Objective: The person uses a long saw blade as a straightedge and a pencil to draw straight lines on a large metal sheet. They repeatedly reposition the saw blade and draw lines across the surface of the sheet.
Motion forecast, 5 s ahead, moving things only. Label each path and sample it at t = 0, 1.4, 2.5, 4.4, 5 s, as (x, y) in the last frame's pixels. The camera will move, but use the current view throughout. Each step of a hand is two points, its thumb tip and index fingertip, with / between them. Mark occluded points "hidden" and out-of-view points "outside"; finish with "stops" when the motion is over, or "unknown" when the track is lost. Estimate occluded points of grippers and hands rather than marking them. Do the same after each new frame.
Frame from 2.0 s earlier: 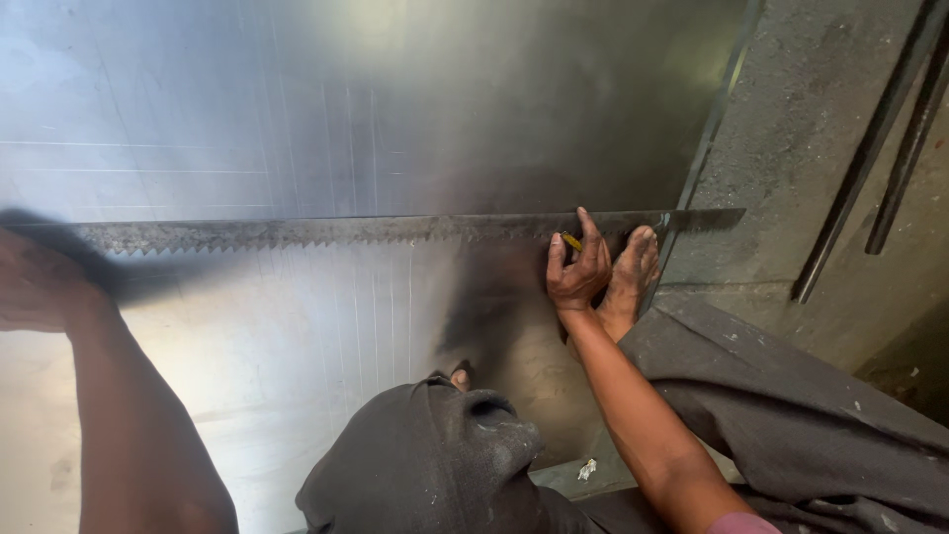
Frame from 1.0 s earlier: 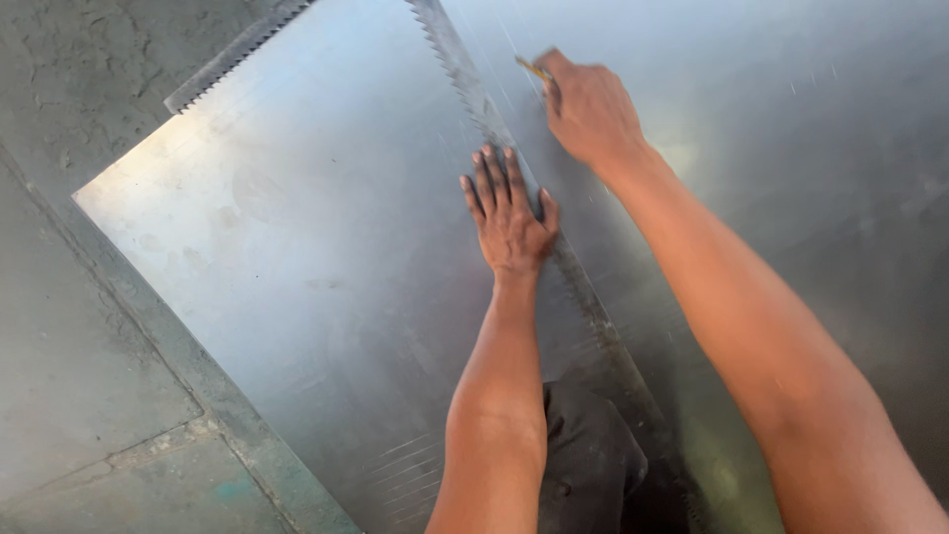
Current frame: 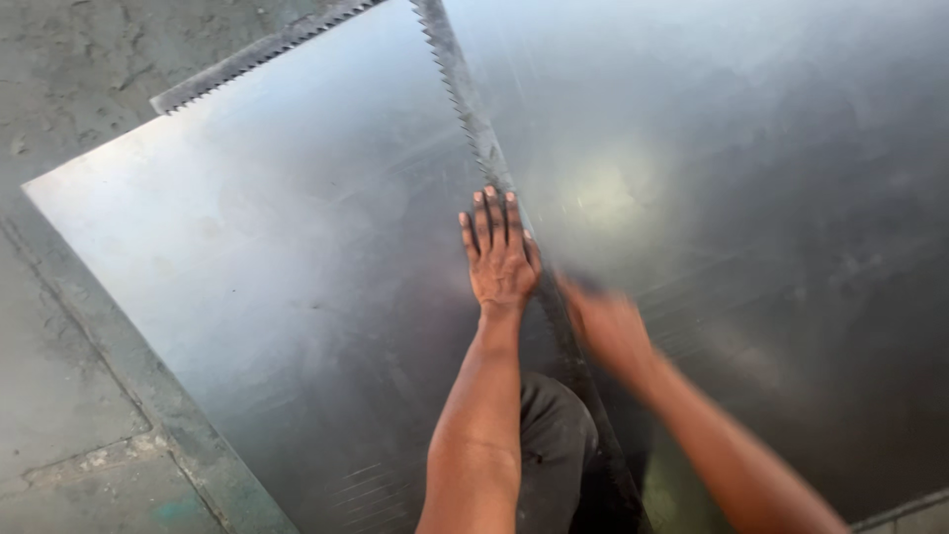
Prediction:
long toothed saw blade: (546, 289) (502, 340) (543, 362) (513, 357) (537, 308)
short yellow pencil: (564, 285) (626, 526) (602, 524) (599, 530) (618, 240)
left hand: (524, 233)/(507, 193) (465, 178)/(442, 188) (485, 203)/(452, 163) unknown
right hand: (571, 303)/(562, 271) outside (597, 506)/(625, 514) (592, 518)/(622, 527) (624, 261)/(621, 245)

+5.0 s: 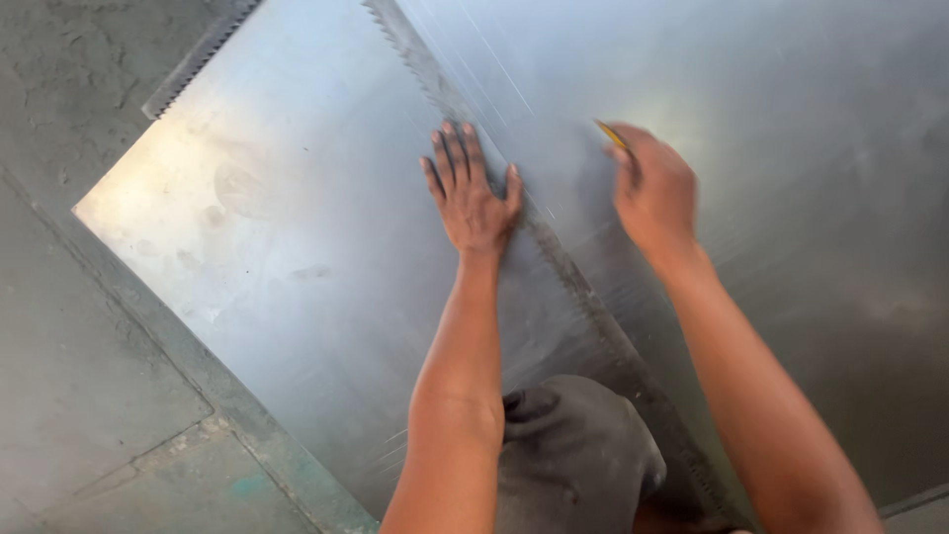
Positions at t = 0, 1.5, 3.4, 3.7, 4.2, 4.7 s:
long toothed saw blade: (546, 242) (558, 254) (571, 318) (560, 284) (560, 287) (568, 332)
short yellow pencil: (612, 136) (571, 214) (680, 489) (684, 484) (690, 488) (690, 505)
right hand: (625, 159)/(617, 141) (584, 234)/(578, 219) (670, 470)/(701, 478) (672, 467)/(697, 473) (675, 473)/(701, 477) (679, 490)/(711, 494)

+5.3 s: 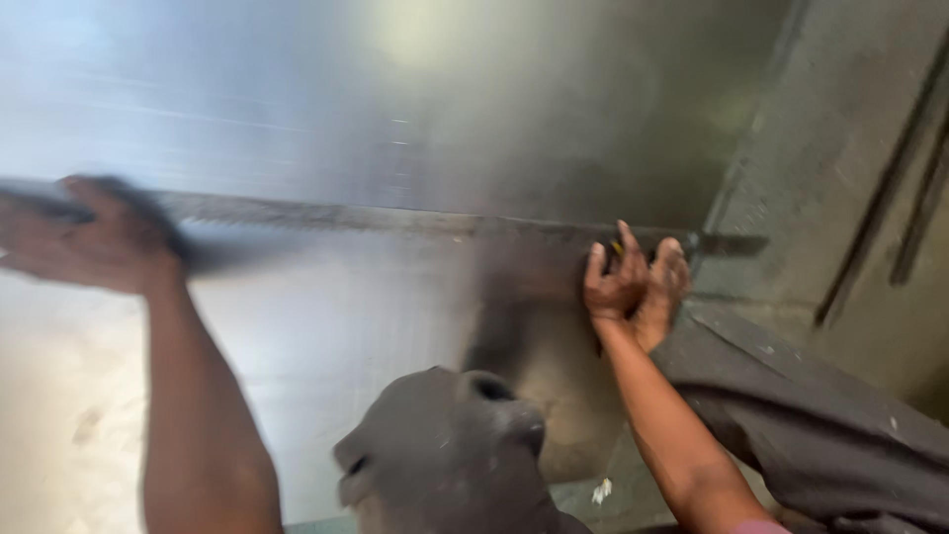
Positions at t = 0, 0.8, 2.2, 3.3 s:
long toothed saw blade: (363, 218) (199, 197) (206, 194) (260, 194)
short yellow pencil: (617, 248) outside outside (443, 173)
left hand: (74, 185)/(9, 197) (108, 164)/(15, 174) (132, 159)/(41, 163) (116, 162)/(26, 159)
right hand: (599, 248)/(626, 225) outside outside (474, 177)/(435, 170)

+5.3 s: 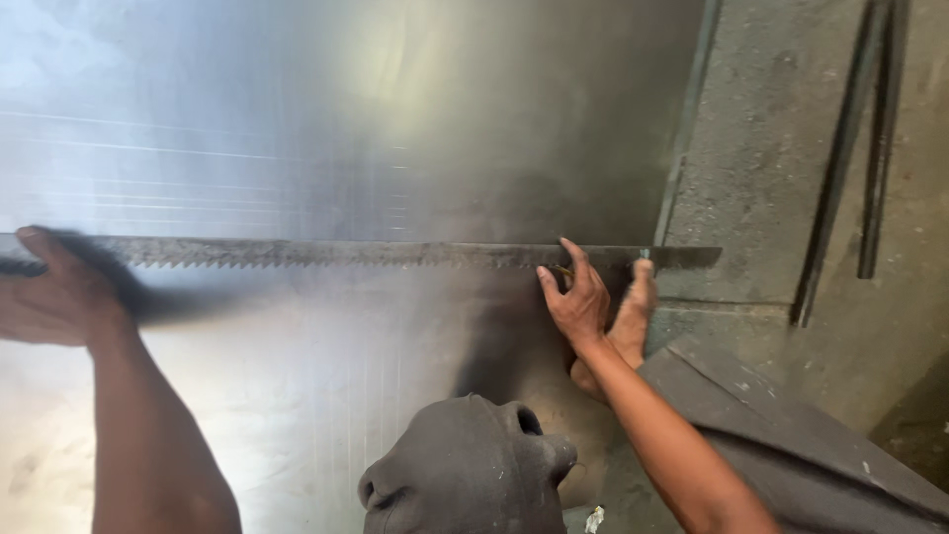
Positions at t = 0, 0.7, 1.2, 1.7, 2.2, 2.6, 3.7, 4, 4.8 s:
long toothed saw blade: (334, 254) (288, 247) (262, 239) (313, 248) (356, 260) (355, 261) (256, 242) (163, 241) (121, 238)
short yellow pencil: (564, 270) (565, 263) (566, 258) (561, 265) (556, 274) (556, 273) (497, 186) (53, 133) outside
left hand: (39, 246)/outside (45, 223)/outside (51, 212)/outside (33, 230)/outside (5, 246)/(34, 286) (5, 249)/(37, 291) (59, 225)/outside (44, 217)/outside (87, 222)/outside
right hand: (538, 272)/(564, 239) (539, 263)/(563, 237) (546, 254)/(571, 235) (542, 263)/(563, 238) (537, 270)/(563, 243) (538, 269)/(563, 243) (476, 189)/(477, 168) (72, 127)/(45, 123) outside

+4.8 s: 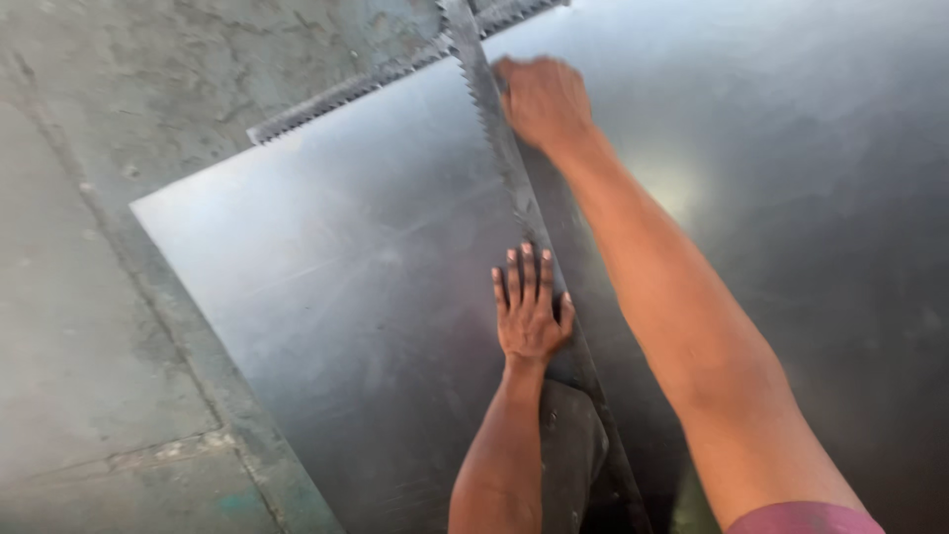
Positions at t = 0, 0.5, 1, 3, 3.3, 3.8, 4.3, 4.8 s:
long toothed saw blade: (571, 334) (577, 348) (575, 337) (542, 387) (564, 415) (558, 431) (553, 389) (565, 422)
short yellow pencil: (501, 83) (626, 403) (503, 87) hidden outside outside outside outside
right hand: (510, 94)/(499, 78) (635, 423)/(625, 393) (512, 90)/(498, 76) outside outside outside outside outside

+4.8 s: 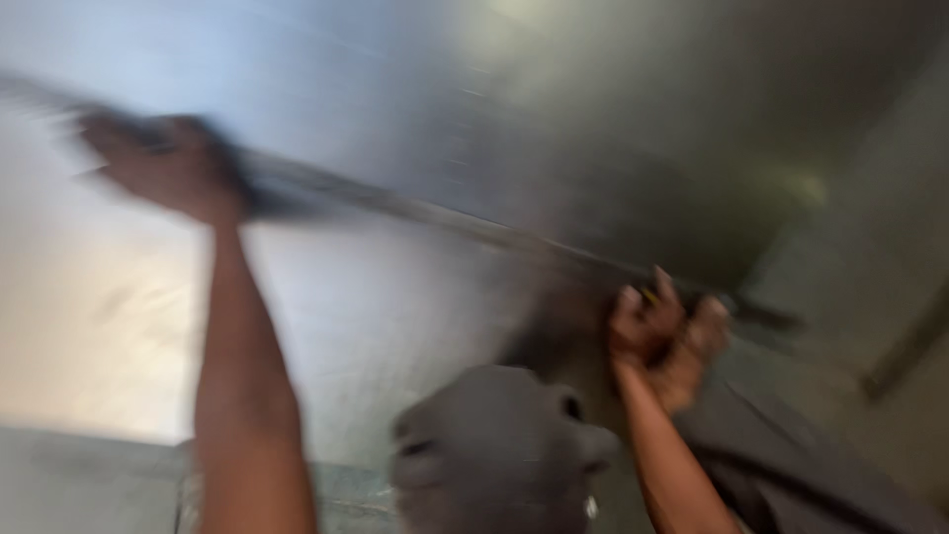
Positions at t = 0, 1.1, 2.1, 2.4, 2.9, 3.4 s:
long toothed saw blade: (415, 211) (419, 206) (267, 151) (260, 143) (297, 151) (266, 143)
short yellow pencil: (649, 297) (641, 247) hidden hidden hidden hidden
left hand: (173, 128)/(99, 117) (185, 120)/(111, 113) (236, 126)/(172, 110) (234, 125)/(177, 105) (222, 111)/(163, 89) (232, 118)/(174, 101)
right hand: (631, 288)/(661, 270) (626, 249)/(644, 226) outside outside (465, 181)/(420, 157) outside

